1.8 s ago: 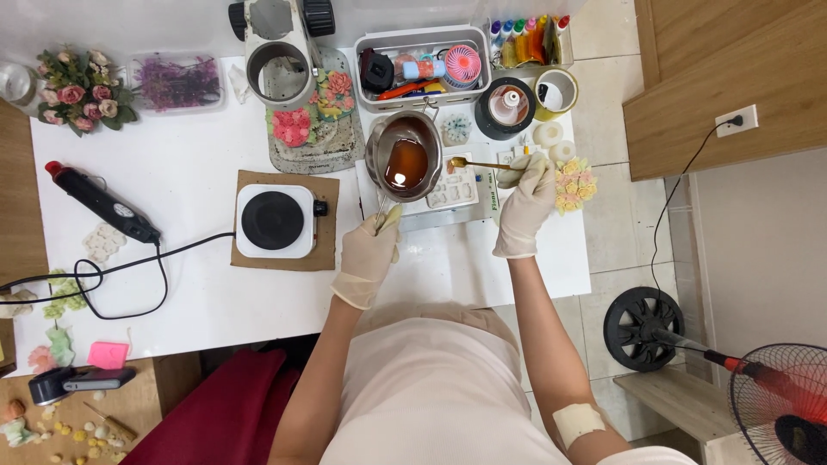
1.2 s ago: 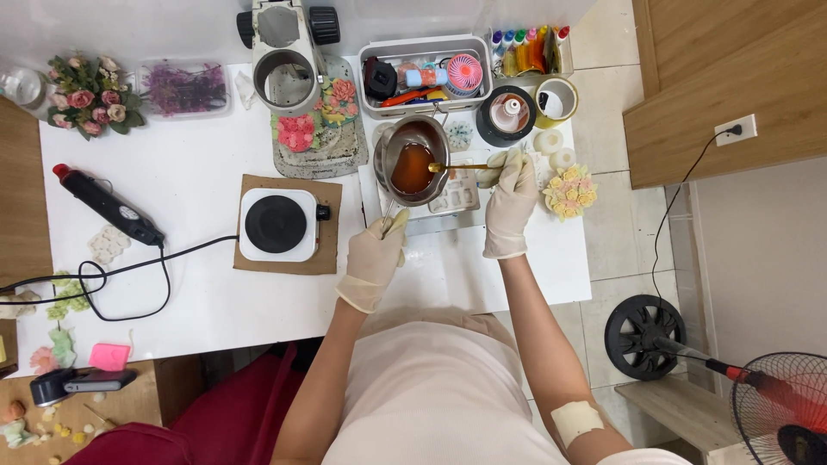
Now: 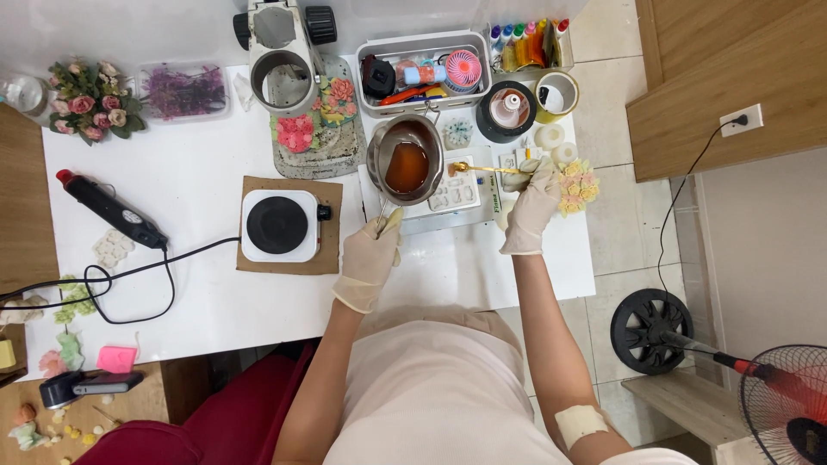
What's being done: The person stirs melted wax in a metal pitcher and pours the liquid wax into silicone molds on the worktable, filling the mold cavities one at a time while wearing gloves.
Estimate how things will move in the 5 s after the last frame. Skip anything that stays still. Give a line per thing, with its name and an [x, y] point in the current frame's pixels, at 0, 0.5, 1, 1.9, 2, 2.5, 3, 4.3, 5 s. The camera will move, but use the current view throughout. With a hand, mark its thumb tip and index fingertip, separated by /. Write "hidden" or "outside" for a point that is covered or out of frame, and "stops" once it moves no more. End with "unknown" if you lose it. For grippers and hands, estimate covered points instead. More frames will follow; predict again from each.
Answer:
long gold spoon: [491, 169] [484, 174] [482, 174] [461, 171] [461, 171] [460, 171] [487, 173] [460, 171] [458, 173]
right hand: [548, 163]/[528, 169] [525, 165]/[508, 174] [513, 169]/[503, 177] [503, 160]/[486, 169] [503, 160]/[486, 169] [514, 159]/[493, 166] [542, 164]/[522, 171] [507, 164]/[490, 172] [514, 163]/[495, 168]

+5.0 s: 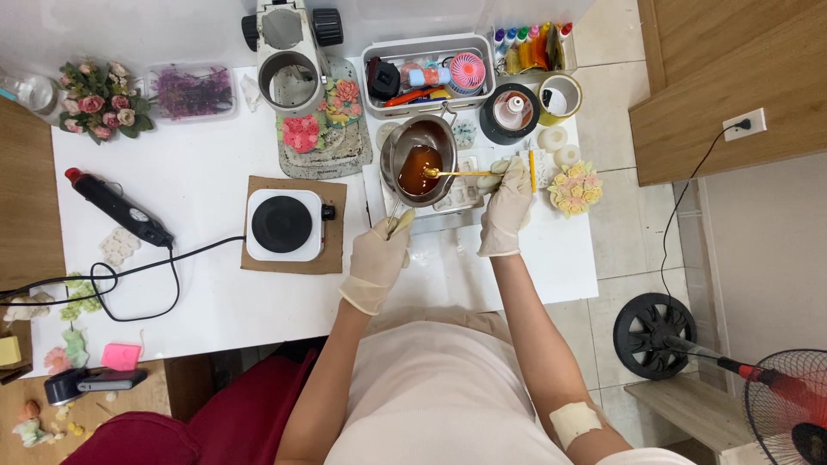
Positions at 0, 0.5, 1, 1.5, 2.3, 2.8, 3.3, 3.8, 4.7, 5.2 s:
long gold spoon: [463, 173] [495, 173] [492, 174] [487, 174] [485, 167] [473, 172] [494, 171] [492, 174] [472, 166] [465, 166]
right hand: [519, 163]/[499, 168] [550, 168]/[531, 175] [533, 169]/[518, 176] [515, 174]/[506, 178] [544, 158]/[524, 165] [518, 162]/[500, 171] [549, 165]/[530, 171] [530, 169]/[516, 178] [532, 153]/[513, 162] [509, 157]/[493, 166]

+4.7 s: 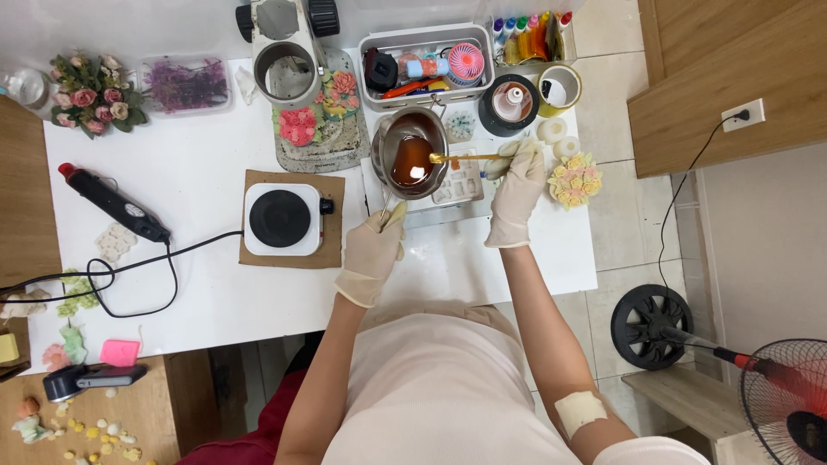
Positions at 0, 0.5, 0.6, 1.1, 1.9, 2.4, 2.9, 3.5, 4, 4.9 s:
long gold spoon: [469, 158] [462, 158] [463, 159] [471, 161] [496, 164] [496, 161] [494, 160] [469, 162] [460, 168] [495, 162]
right hand: [529, 145]/[510, 153] [506, 148]/[489, 158] [508, 149]/[490, 158] [529, 150]/[509, 157] [551, 158]/[533, 163] [541, 155]/[526, 164] [529, 157]/[516, 162] [518, 151]/[499, 160] [510, 154]/[493, 162] [551, 157]/[531, 163]

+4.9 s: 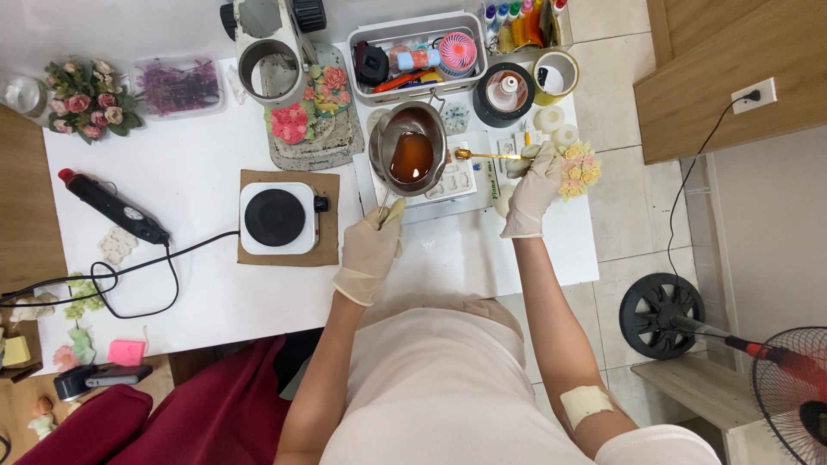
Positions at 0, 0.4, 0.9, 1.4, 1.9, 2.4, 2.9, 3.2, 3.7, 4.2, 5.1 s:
long gold spoon: [492, 155] [493, 154] [493, 151] [493, 154] [491, 155] [489, 154] [477, 152] [462, 158] [467, 157] [499, 155] [491, 148]
right hand: [549, 147]/[530, 155] [546, 146]/[528, 154] [540, 145]/[525, 149] [533, 148]/[520, 156] [526, 152]/[515, 159] [523, 152]/[513, 158] [538, 141]/[521, 149] [510, 145]/[494, 154] [524, 143]/[505, 151] [555, 150]/[538, 153] [554, 141]/[535, 145]

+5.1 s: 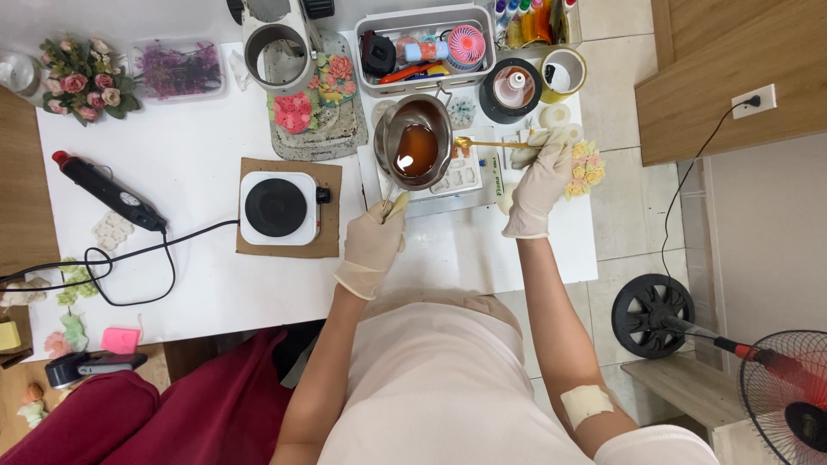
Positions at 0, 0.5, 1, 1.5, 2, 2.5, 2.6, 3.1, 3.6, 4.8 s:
steel wax melting pot: [413, 142] [419, 142] [409, 139] [387, 141] [390, 143] [393, 144] [392, 143] [392, 144] [393, 142] [405, 141]
long gold spoon: [494, 143] [463, 154] [461, 149] [475, 148] [476, 156] [476, 156] [475, 157] [469, 156] [466, 157] [452, 151]
left hand: [404, 208]/[407, 224] [411, 206]/[413, 222] [398, 211]/[403, 217] [382, 207]/[387, 215] [385, 209]/[390, 222] [386, 210]/[391, 224] [388, 208]/[392, 222] [387, 209]/[392, 224] [387, 210]/[392, 222] [395, 211]/[399, 222]
right hand: [558, 138]/[539, 141] [512, 140]/[493, 151] [521, 133]/[499, 143] [534, 135]/[513, 142] [530, 142]/[511, 150] [524, 144]/[507, 152] [523, 144]/[506, 152] [506, 145]/[494, 155] [497, 147]/[486, 156] [496, 136]/[481, 144]

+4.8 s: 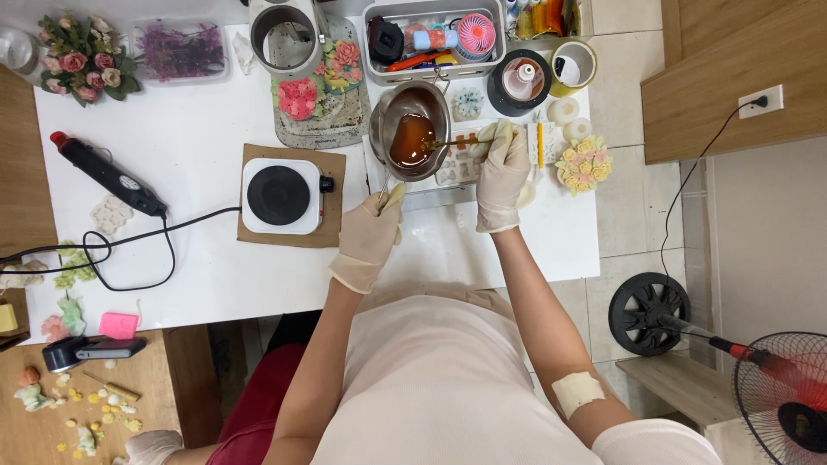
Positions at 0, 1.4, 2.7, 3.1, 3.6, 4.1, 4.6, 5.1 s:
long gold spoon: [459, 142] [484, 150] [475, 152] [474, 150] [470, 135] [460, 144] [478, 146] [487, 151]
right hand: [504, 128]/[488, 136] [534, 142]/[519, 147] [513, 142]/[502, 155] [511, 143]/[501, 154] [536, 125]/[516, 133] [508, 130]/[491, 139] [538, 137]/[518, 142] [542, 145]/[524, 149]

